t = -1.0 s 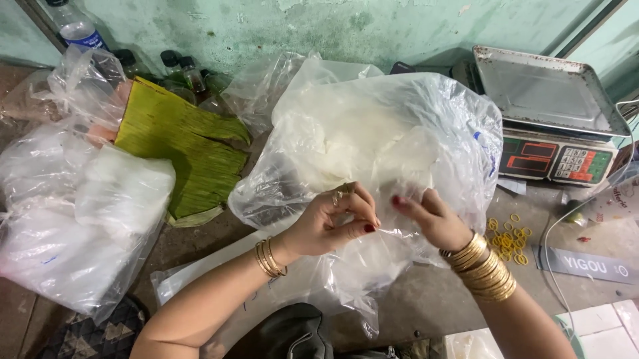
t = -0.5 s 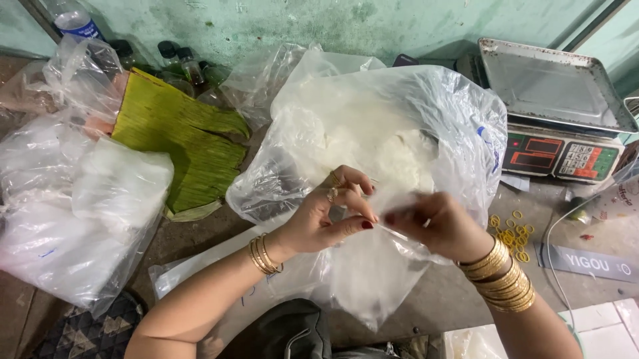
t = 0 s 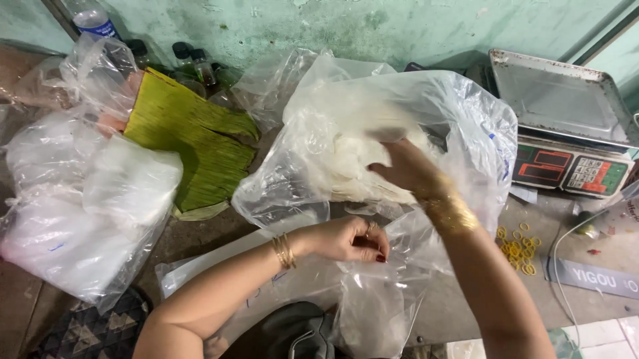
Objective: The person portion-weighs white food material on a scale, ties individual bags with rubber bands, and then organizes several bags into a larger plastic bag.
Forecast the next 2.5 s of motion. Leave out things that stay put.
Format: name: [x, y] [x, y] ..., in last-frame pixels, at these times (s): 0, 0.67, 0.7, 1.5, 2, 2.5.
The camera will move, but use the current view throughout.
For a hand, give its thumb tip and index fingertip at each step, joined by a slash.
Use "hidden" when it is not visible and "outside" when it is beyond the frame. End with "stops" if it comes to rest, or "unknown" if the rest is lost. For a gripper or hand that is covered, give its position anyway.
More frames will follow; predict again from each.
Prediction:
small clear plastic bag: [379, 304] [372, 301] [372, 301] [368, 296] [369, 292] [364, 276]
large plastic bag of white food: [384, 145] [379, 148] [382, 148] [369, 142] [376, 144] [377, 149]
left hand: [380, 262]/[383, 261] [376, 266]/[378, 263] [376, 266]/[378, 262] [373, 260]/[377, 256] [374, 259]/[379, 255] [370, 202]/[351, 220]
right hand: [357, 169]/[363, 134] [408, 159]/[401, 137] [412, 158]/[406, 133] [354, 144]/[359, 133] [378, 122]/[381, 119] [386, 192]/[385, 192]

